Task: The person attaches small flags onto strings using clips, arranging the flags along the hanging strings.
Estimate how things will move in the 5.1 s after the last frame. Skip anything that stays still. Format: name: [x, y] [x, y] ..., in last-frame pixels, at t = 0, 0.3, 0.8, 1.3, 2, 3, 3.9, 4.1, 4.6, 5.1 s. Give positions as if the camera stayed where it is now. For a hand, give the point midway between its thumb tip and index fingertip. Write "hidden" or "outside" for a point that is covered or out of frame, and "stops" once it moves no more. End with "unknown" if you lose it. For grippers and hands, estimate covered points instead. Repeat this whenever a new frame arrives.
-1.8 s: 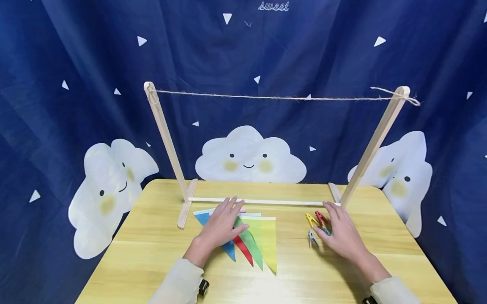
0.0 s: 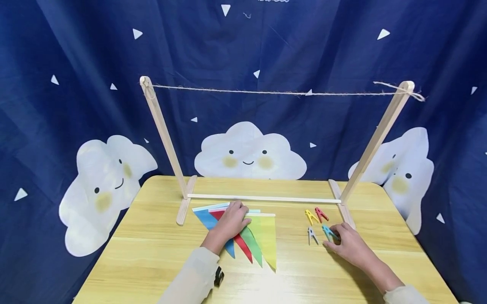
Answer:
yellow triangular flag: [264, 234] [264, 234] [264, 234] [265, 232] [264, 231] [267, 219] [280, 196] [283, 193] [288, 187] [291, 179]
light blue clothespin: [329, 232] [329, 232] [329, 232] [328, 233] [329, 233] [327, 219] [333, 198] [335, 192] [343, 177] [347, 163]
left hand: [248, 217] [248, 217] [247, 219] [246, 219] [249, 215] [254, 203] [265, 184] [269, 181] [276, 173] [281, 163]
right hand: [327, 239] [328, 240] [328, 241] [330, 241] [330, 240] [330, 225] [335, 202] [339, 196] [347, 180] [353, 165]

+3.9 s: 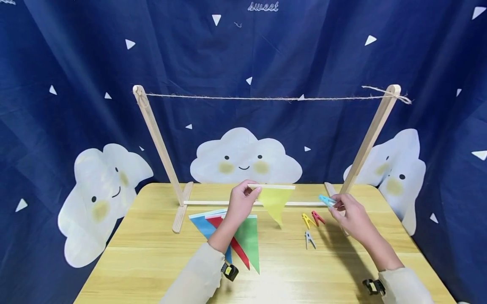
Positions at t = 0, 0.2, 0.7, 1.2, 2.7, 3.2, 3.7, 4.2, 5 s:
yellow triangular flag: [275, 200] [278, 197] [282, 191] [285, 183] [309, 150] [320, 144] [328, 137] [342, 132] [351, 126]
light blue clothespin: [327, 201] [329, 194] [336, 180] [340, 165] [359, 112] [361, 96] [363, 85] [371, 83] [375, 88]
left hand: [260, 188] [264, 186] [270, 177] [275, 167] [296, 133] [306, 125] [313, 118] [325, 114] [331, 112]
right hand: [330, 205] [333, 198] [341, 182] [345, 167] [368, 109] [369, 94] [373, 82] [383, 79] [386, 78]

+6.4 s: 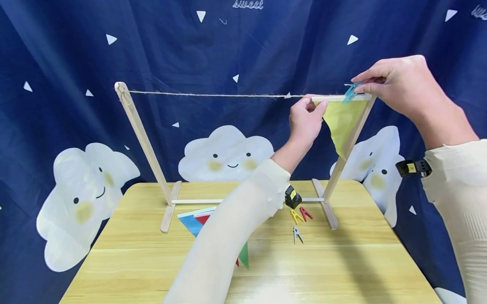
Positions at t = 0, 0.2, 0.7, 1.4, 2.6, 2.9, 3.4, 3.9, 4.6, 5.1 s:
left hand: [325, 101] [326, 100] [324, 99] [320, 103] [284, 117] [277, 123] [264, 137] [251, 154] [244, 175] [240, 191]
right hand: [359, 83] [358, 84] [357, 87] [352, 88] [348, 88] [350, 91] [350, 118] [338, 142] [313, 180] [305, 202]

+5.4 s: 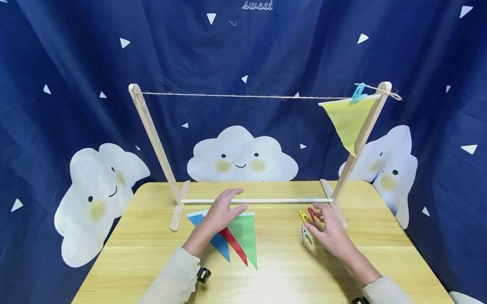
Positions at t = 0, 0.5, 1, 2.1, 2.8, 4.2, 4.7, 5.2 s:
green triangular flag: [245, 231] [245, 231] [245, 231] [245, 231] [245, 222] [245, 222] [243, 217] [242, 218]
left hand: [244, 199] [236, 211] [230, 216] [225, 219] [225, 219] [226, 217] [227, 213] [228, 211]
right hand: [309, 215] [306, 227] [304, 236] [305, 242] [306, 241] [306, 242] [306, 240] [306, 235]

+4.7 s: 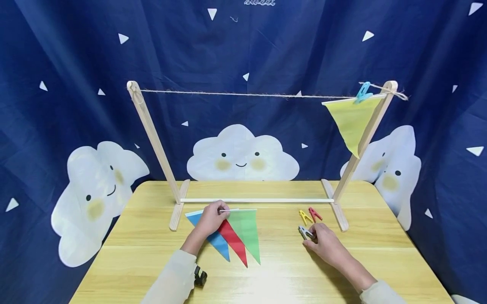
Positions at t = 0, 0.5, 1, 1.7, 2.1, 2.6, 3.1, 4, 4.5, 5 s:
green triangular flag: [245, 227] [245, 226] [244, 221] [244, 209] [247, 201] [251, 191] [255, 185] [264, 169] [267, 159] [274, 149]
gray clothespin: [305, 232] [305, 229] [307, 217] [309, 195] [310, 180] [311, 168] [311, 156] [312, 127] [312, 111] [313, 99]
left hand: [227, 213] [228, 211] [230, 204] [230, 192] [232, 186] [235, 177] [238, 168] [249, 151] [252, 139] [257, 129]
right hand: [306, 241] [307, 236] [309, 222] [312, 199] [314, 184] [315, 169] [317, 156] [316, 127] [318, 109] [318, 96]

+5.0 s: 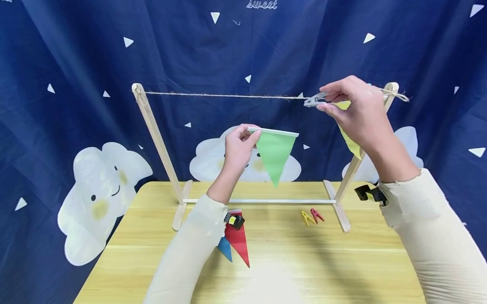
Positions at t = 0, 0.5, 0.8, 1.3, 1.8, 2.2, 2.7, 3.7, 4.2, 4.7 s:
green triangular flag: [275, 149] [287, 140] [290, 136] [293, 131] [297, 129] [296, 129] [299, 126] stops
gray clothespin: [314, 101] [312, 93] [309, 90] [307, 90] [305, 93] [304, 94] [302, 95] stops
left hand: [259, 130] [269, 120] [271, 115] [274, 108] [277, 106] [277, 105] [278, 102] [278, 105] stops
right hand: [319, 97] [318, 87] [315, 81] [310, 79] [306, 83] [306, 83] [305, 87] [302, 90] [303, 90] [307, 88]

